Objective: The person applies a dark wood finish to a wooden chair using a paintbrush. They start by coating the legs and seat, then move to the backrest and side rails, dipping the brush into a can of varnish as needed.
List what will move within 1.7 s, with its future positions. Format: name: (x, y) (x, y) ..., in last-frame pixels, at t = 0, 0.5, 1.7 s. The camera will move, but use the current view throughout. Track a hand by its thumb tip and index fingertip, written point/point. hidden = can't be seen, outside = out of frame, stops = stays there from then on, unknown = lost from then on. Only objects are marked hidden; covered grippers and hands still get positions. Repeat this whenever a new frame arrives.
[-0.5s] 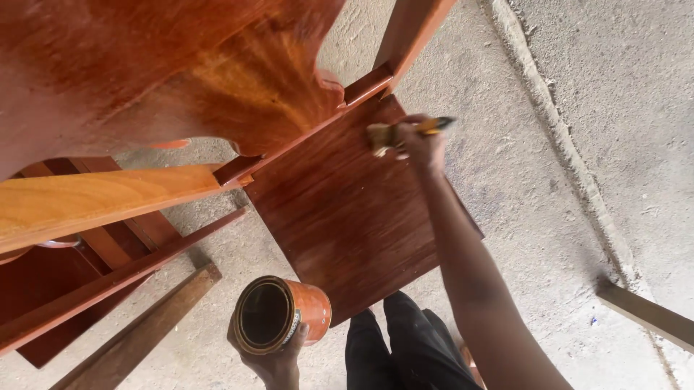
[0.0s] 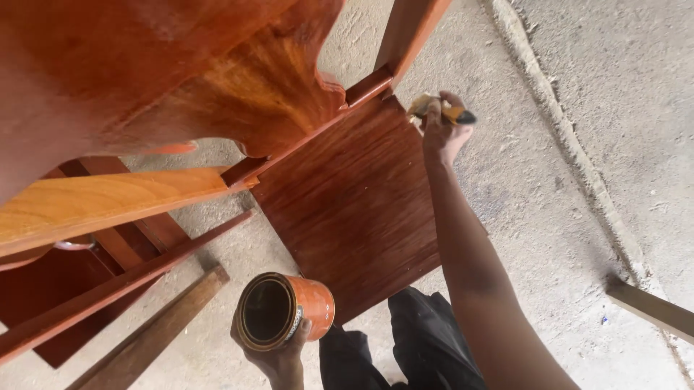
paintbrush with yellow handle: (442, 112) (416, 144) (383, 156)
open orange varnish can: (285, 311) (267, 316) (249, 324)
left hand: (307, 318)/(244, 305) (289, 327)/(224, 308) (267, 334)/(203, 309)
right hand: (438, 103)/(438, 97) (405, 136)/(411, 131) (377, 146)/(379, 147)

